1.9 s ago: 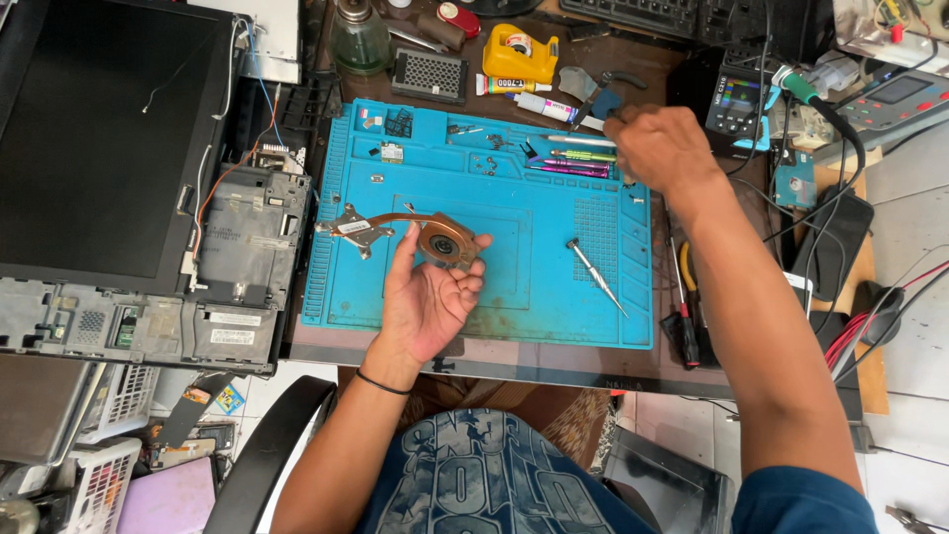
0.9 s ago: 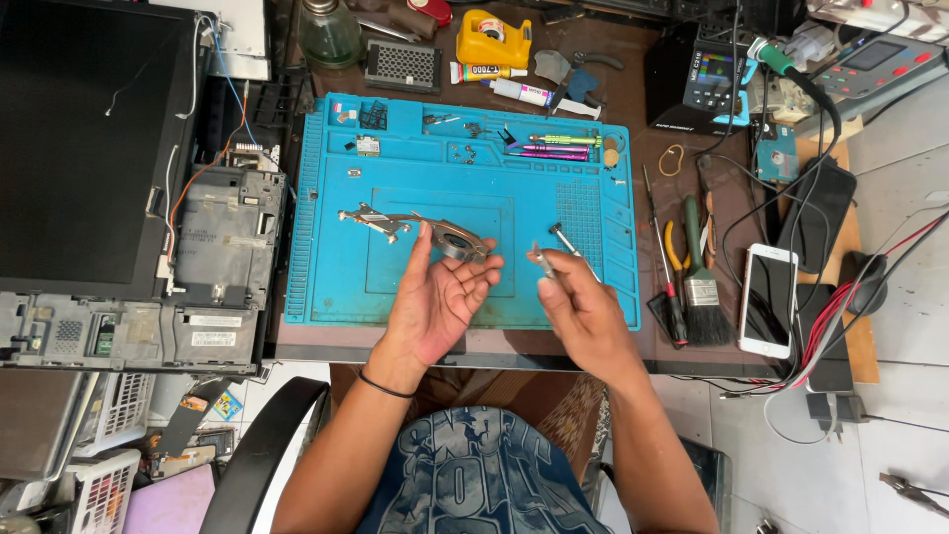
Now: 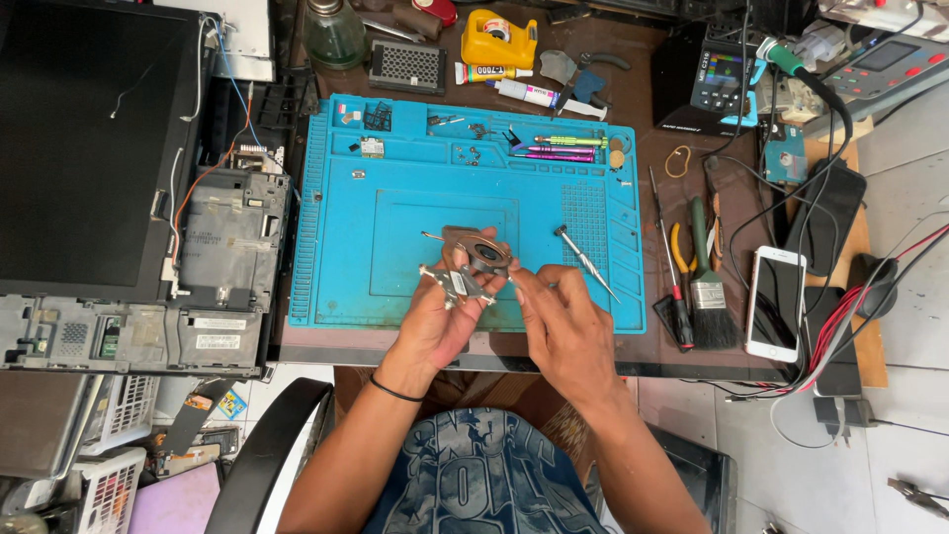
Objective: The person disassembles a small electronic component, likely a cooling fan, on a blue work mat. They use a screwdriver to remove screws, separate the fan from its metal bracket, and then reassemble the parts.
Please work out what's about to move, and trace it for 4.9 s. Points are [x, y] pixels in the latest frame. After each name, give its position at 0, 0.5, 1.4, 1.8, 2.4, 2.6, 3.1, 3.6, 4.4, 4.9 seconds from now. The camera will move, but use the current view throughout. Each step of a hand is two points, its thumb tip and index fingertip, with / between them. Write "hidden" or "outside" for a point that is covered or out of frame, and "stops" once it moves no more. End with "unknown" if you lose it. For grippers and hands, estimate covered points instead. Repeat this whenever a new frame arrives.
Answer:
laptop cooling fan with copper heatsink: [473, 254] [476, 258] [474, 256] [470, 254] [464, 260] [461, 260] [463, 264] [467, 277] [474, 300] [483, 295]
silver craft knife: [510, 277] [507, 275] hidden hidden hidden hidden hidden hidden [514, 311] [521, 307]
left hand: [462, 250]/[489, 233] [471, 256]/[487, 237] [481, 256]/[481, 251] [473, 253]/[477, 250] [462, 260]/[477, 256] [459, 261]/[475, 258] [466, 262]/[475, 259] [481, 299]/[476, 248] [474, 335]/[478, 250] [483, 329]/[485, 245]
right hand: [525, 291]/[510, 273] [520, 290]/[504, 271] [525, 291]/[498, 268] [521, 289]/[496, 264] [510, 283]/[489, 259] [502, 283]/[486, 258] [511, 288]/[495, 260] [509, 307]/[489, 284] [519, 320]/[519, 308] [520, 316]/[521, 303]

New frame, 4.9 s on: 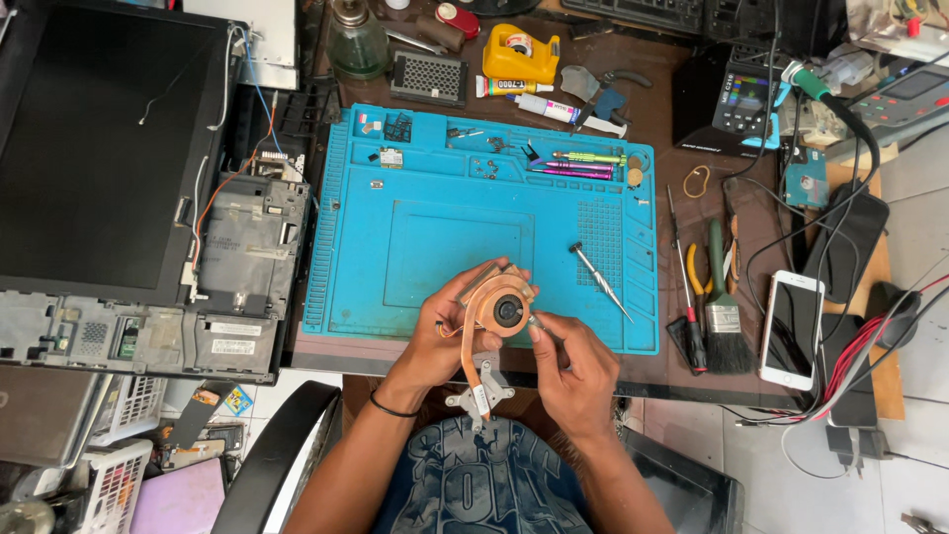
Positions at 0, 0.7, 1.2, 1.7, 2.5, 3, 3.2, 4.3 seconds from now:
laptop cooling fan with copper heatsink: [498, 310] [508, 309] [510, 310] [473, 283] [465, 286] [479, 297] [463, 287] [465, 277]
silver craft knife: [535, 322] [539, 320] [538, 320] [554, 355] [549, 353] [575, 315] [556, 335] [538, 300]
left hand: [498, 345]/[502, 260] [521, 342]/[503, 258] [525, 344]/[503, 261] [499, 305]/[438, 272] [490, 307]/[428, 285] [500, 329]/[454, 258] [461, 316]/[458, 246] [431, 278]/[492, 255]
right hand: [535, 332]/[535, 318] [541, 327]/[530, 325] [539, 329]/[530, 322] [557, 377]/[561, 336] [531, 355]/[534, 325] [562, 311]/[551, 293] [540, 316]/[532, 299] [541, 305]/[531, 293]

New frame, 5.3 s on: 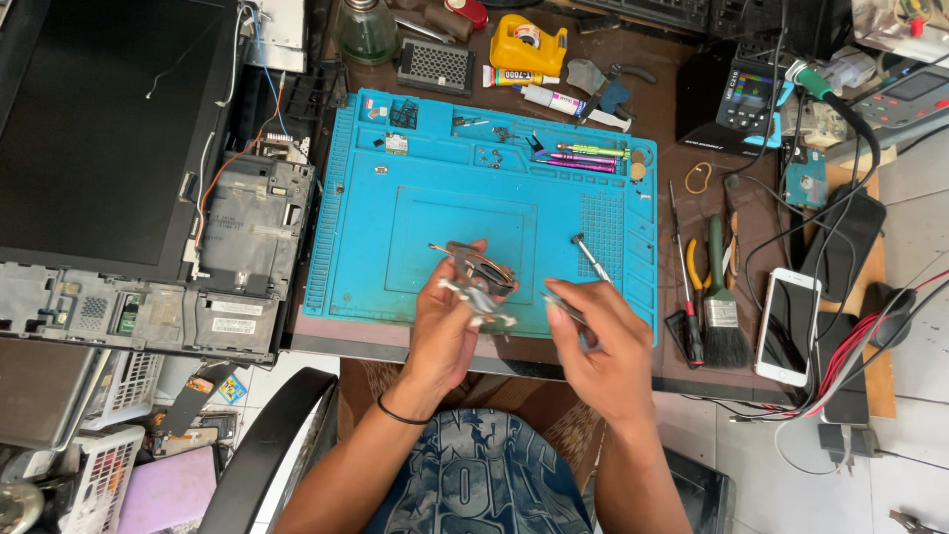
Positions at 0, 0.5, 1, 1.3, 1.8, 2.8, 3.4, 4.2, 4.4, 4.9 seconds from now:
laptop cooling fan with copper heatsink: [480, 274] [498, 270] [494, 269] [495, 269] [497, 271] [510, 303] stops
silver craft knife: [568, 310] [582, 340] [581, 355] [583, 353] [584, 353] [557, 298] [555, 300] stops
left hand: [486, 282]/[480, 246] [518, 291]/[473, 232] [520, 286]/[474, 234] [520, 289]/[490, 241] [517, 292]/[488, 239] [521, 335]/[504, 268] [522, 337]/[508, 273] [521, 334]/[504, 273] [522, 334]/[504, 274] [525, 336]/[506, 283]
right hand: [552, 309]/[544, 291] [557, 320]/[565, 317] [555, 331]/[557, 328] [558, 329]/[560, 329] [560, 329]/[562, 331] [566, 302]/[546, 292] [567, 308]/[548, 299] [573, 308]/[556, 300] [569, 310]/[555, 302] [564, 315]/[548, 303]

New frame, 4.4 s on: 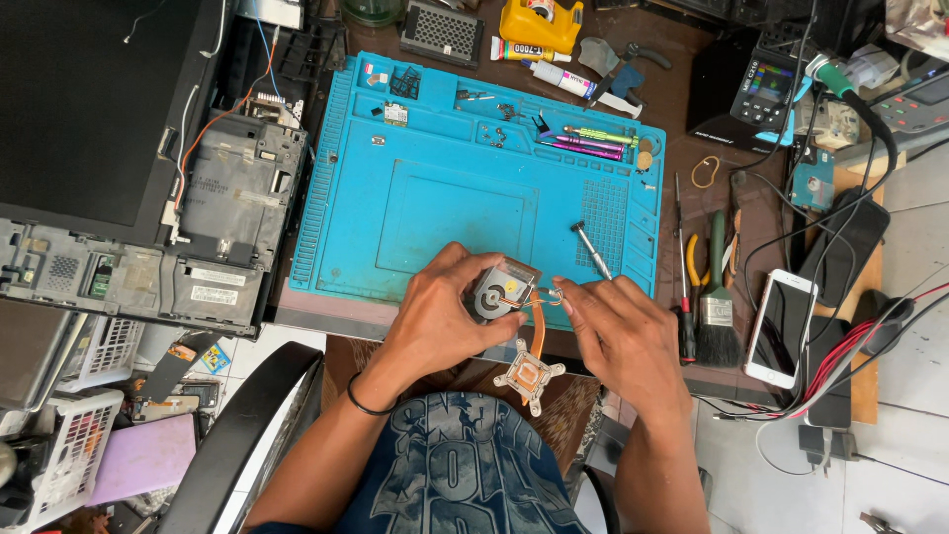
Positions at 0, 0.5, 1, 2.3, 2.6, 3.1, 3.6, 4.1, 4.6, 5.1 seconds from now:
laptop cooling fan with copper heatsink: [506, 294] [506, 297] [504, 310] [494, 309] [496, 313] [497, 314] [499, 309] [501, 306] [495, 289] [499, 286]
silver craft knife: [558, 294] [555, 297] [543, 312] [546, 318] [581, 322] [557, 309] [571, 295] [575, 286] [558, 297] [557, 301]
left hand: [516, 322]/[501, 259] [519, 324]/[502, 269] [516, 339]/[503, 291] [486, 342]/[497, 279] [492, 347]/[495, 287] [495, 349]/[497, 289] [496, 347]/[503, 281] [499, 344]/[509, 274] [500, 324]/[495, 263] [500, 321]/[498, 264]
right hand: [567, 300]/[553, 291] [560, 305]/[545, 292] [568, 315]/[535, 302] [559, 328]/[534, 313] [562, 335]/[554, 295] [538, 310]/[537, 311] [552, 295]/[552, 302] [555, 296]/[553, 293] [559, 302]/[551, 273] [549, 299]/[543, 288]

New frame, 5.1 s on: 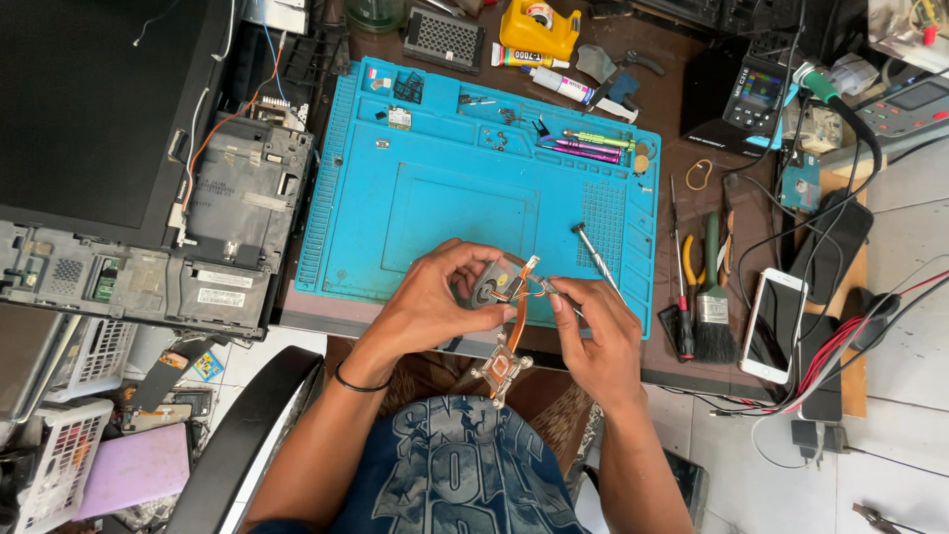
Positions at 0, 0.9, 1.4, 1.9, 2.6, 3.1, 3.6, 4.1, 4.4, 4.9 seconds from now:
laptop cooling fan with copper heatsink: [504, 285] [495, 289] [496, 290] [496, 291] [496, 292] [488, 296] stops
silver craft knife: [562, 298] [546, 298] [540, 293] [537, 295] [536, 299] [530, 304] [516, 311] stops
left hand: [507, 319]/[503, 263] [502, 317]/[488, 253] [501, 321]/[490, 253] [497, 322]/[490, 254] [496, 321]/[490, 253] [491, 323]/[483, 260] [480, 325]/[477, 265] [475, 325]/[468, 259] stops
right hand: [554, 297]/[549, 286] [566, 306]/[553, 296] [557, 303]/[545, 292] [556, 306]/[544, 295] [556, 309]/[543, 299] [543, 312]/[529, 304] [522, 317]/[516, 311] stops

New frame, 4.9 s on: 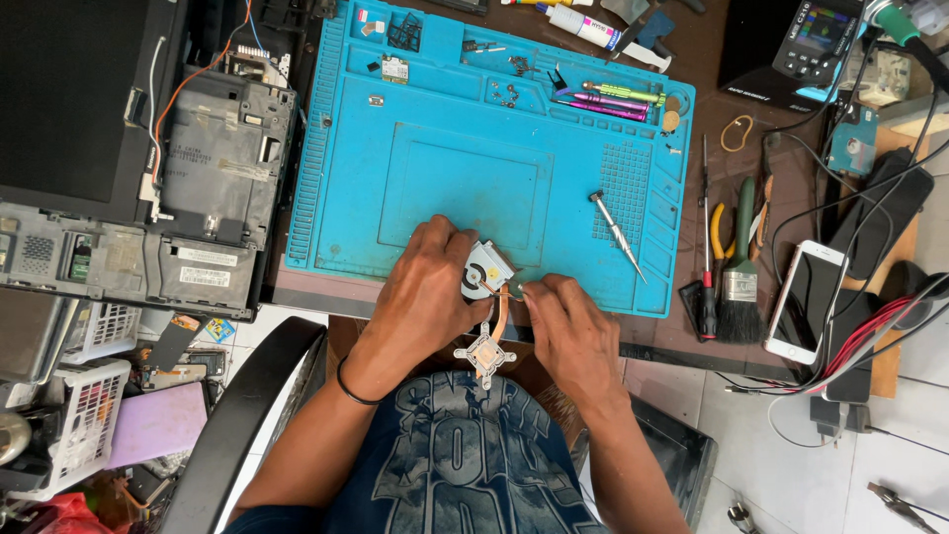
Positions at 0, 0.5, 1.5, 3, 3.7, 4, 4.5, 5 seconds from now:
silver craft knife: [522, 291] [520, 289] hidden hidden [512, 283] [506, 283] [524, 268] [513, 281]
right hand: [527, 296]/[526, 292] [527, 298]/[524, 291] [519, 291]/[518, 291] [517, 294]/[513, 293] [516, 288]/[508, 276] [516, 289]/[506, 278] [511, 281]/[518, 274] [529, 305]/[510, 276]

